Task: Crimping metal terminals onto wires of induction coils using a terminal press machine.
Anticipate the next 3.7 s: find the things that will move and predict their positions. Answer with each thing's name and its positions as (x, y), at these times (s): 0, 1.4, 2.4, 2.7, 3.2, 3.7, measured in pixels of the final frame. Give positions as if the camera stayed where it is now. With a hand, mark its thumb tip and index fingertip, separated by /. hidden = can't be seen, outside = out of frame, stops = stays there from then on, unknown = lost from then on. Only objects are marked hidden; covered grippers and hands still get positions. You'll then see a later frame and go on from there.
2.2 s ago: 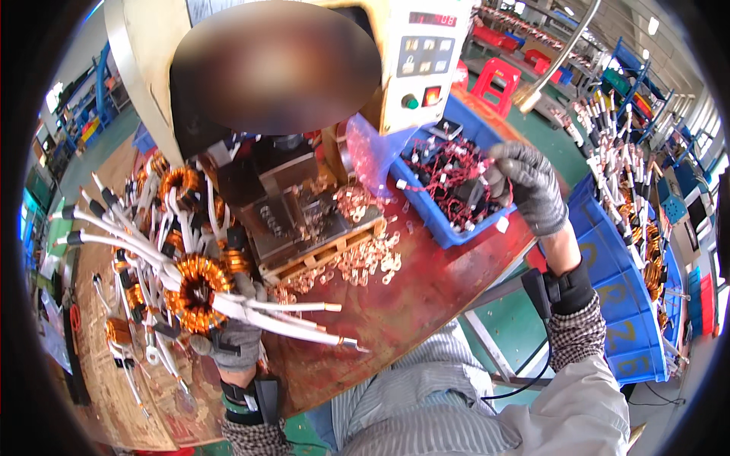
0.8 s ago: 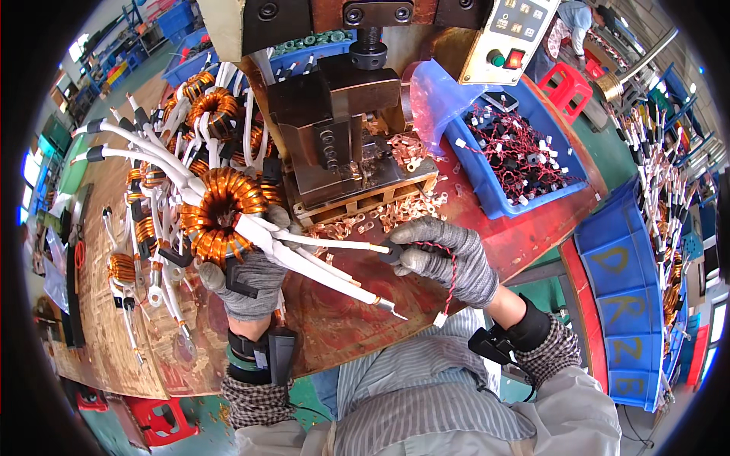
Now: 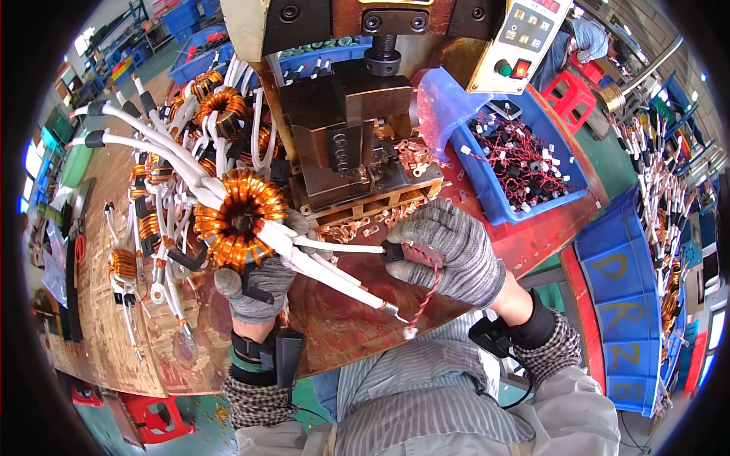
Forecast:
copper toroidal coil with white leads: (241, 218) (215, 220) (227, 245) (182, 227) (198, 218) (212, 211)
black ring sensor with red twisted wire: (392, 251) (375, 271) (291, 311) (250, 228) (265, 222) (280, 217)
left hand: (202, 260)/(257, 219) (194, 266)/(260, 220) (249, 253)/(270, 256) (175, 256)/(206, 211) (176, 271)/(208, 204) (183, 273)/(224, 198)
right hand: (395, 269)/(395, 234) (385, 261)/(391, 251) (310, 225)/(314, 215) (369, 235)/(368, 223) (385, 215)/(377, 208) (387, 206)/(368, 197)

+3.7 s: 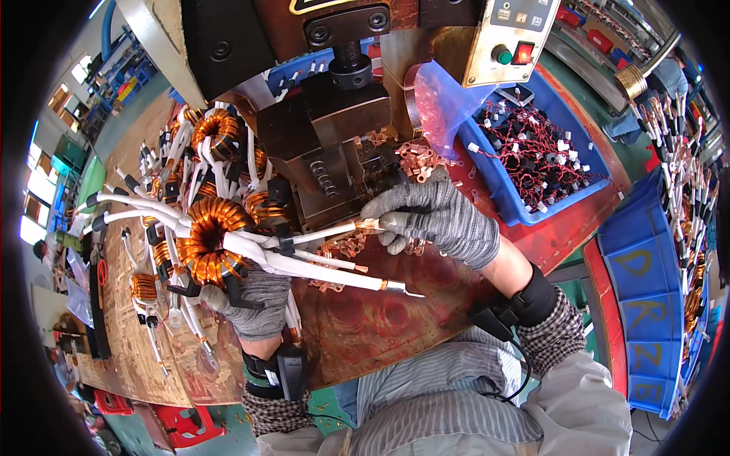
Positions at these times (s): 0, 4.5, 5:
right hand: (389, 222)/(369, 213) (407, 223)/(405, 226) (375, 240)/(359, 232)

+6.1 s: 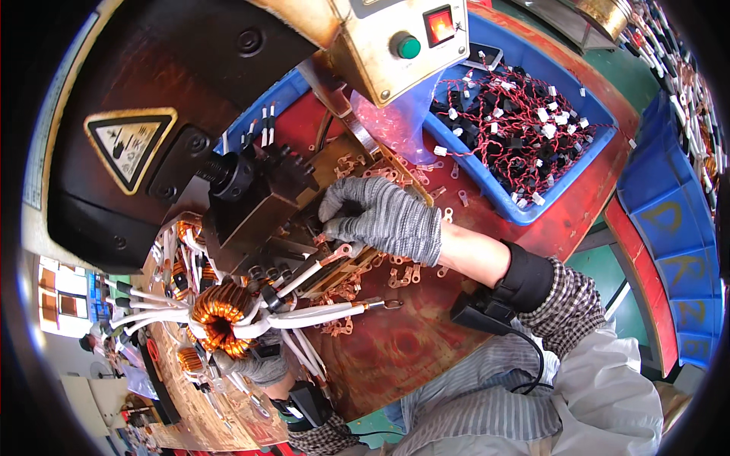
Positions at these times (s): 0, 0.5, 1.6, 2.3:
copper toroidal coil with white leads: (225, 319) (222, 318) (225, 320) (219, 394)
black ring sensor with red twisted wire: (270, 296) (267, 298) (269, 301) (289, 376)
copper ring terminal: (340, 252) (334, 257) (338, 256) (419, 342)
left hand: (209, 360)/(212, 302) (206, 352)/(213, 304) (209, 358)/(215, 304) (210, 443)/(207, 366)
right hand: (328, 231)/(323, 221) (327, 229)/(324, 219) (341, 199)/(344, 197) (411, 389)/(392, 381)

